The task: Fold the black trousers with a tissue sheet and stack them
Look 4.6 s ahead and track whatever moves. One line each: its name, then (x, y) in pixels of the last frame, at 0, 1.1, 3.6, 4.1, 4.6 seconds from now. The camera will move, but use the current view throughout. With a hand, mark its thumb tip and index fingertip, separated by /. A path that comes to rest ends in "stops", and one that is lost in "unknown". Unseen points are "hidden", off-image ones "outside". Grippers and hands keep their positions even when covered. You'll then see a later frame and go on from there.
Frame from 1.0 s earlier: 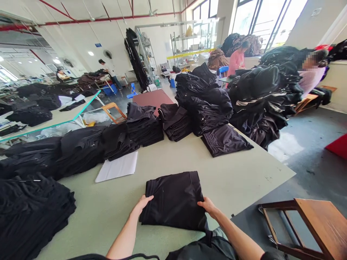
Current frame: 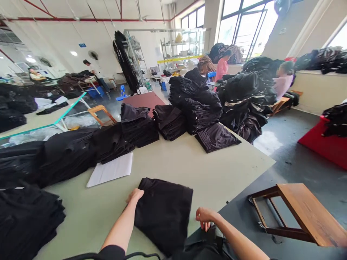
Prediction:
black trousers: (164, 213) (191, 196) (214, 138) stops
left hand: (143, 194)/(142, 192) (172, 191)/(169, 192) (205, 143)/(205, 149) (196, 174)/(195, 177) (191, 185)/(201, 189)
right hand: (197, 222)/(197, 223) (213, 184)/(211, 182) unknown

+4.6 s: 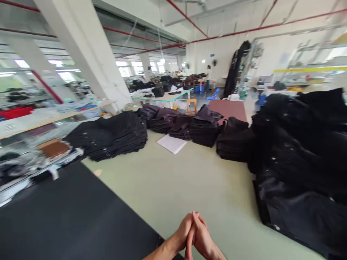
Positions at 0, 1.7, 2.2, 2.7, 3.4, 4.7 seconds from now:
black trousers: (106, 130) (106, 130) (96, 128) (95, 126) (153, 177) (155, 182)
left hand: (197, 212)/(203, 229) (120, 154)/(126, 153) (123, 125)/(119, 122) (121, 133)/(127, 129) (171, 209)/(179, 193) (164, 179)/(166, 185)
right hand: (193, 212)/(187, 231) (157, 202)/(156, 204) unknown

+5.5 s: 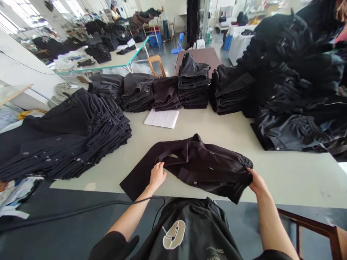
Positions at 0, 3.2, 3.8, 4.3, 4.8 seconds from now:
black trousers: (195, 165) (197, 169) (190, 164) (181, 160) (182, 161)
left hand: (164, 171)/(165, 163) (128, 184)/(126, 183) (138, 146)/(139, 146) (141, 147)/(142, 144) unknown
right hand: (246, 170)/(245, 170) (265, 173)/(269, 171) (205, 153)/(204, 150) (205, 141)/(204, 141) (199, 155)/(199, 156)

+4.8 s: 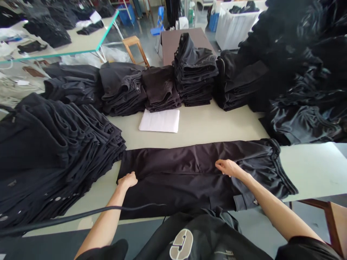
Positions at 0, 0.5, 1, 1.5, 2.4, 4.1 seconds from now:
black trousers: (203, 177) (202, 176) (202, 172) (198, 172) (190, 172) (207, 172)
right hand: (217, 164)/(216, 164) (217, 147)/(217, 146) (217, 150)/(216, 146) (205, 158)/(201, 149) (255, 172)/(250, 168) (270, 146)/(268, 147)

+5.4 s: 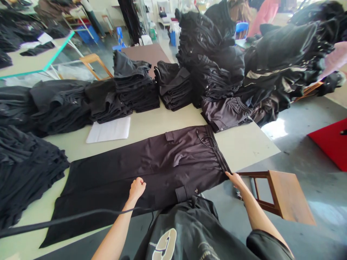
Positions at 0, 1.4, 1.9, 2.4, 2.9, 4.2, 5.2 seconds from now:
black trousers: (152, 173) (155, 170) (157, 160) (159, 169) (160, 175) (157, 179) (160, 176)
left hand: (142, 183)/(142, 183) (90, 200)/(96, 199) (130, 152)/(129, 151) unknown
right hand: (225, 172)/(227, 174) (238, 160)/(234, 156) (214, 136)/(216, 137) (209, 144)/(215, 137) (204, 138)/(209, 131) (158, 164)/(156, 156) (165, 196)/(160, 189)

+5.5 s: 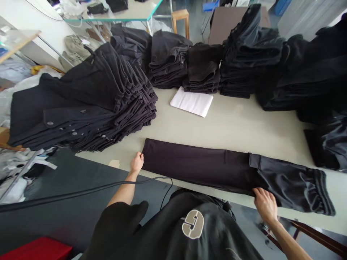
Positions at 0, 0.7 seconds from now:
left hand: (142, 155)/(142, 155) (151, 152)/(149, 152)
right hand: (256, 196)/(249, 190) (222, 156)/(221, 152)

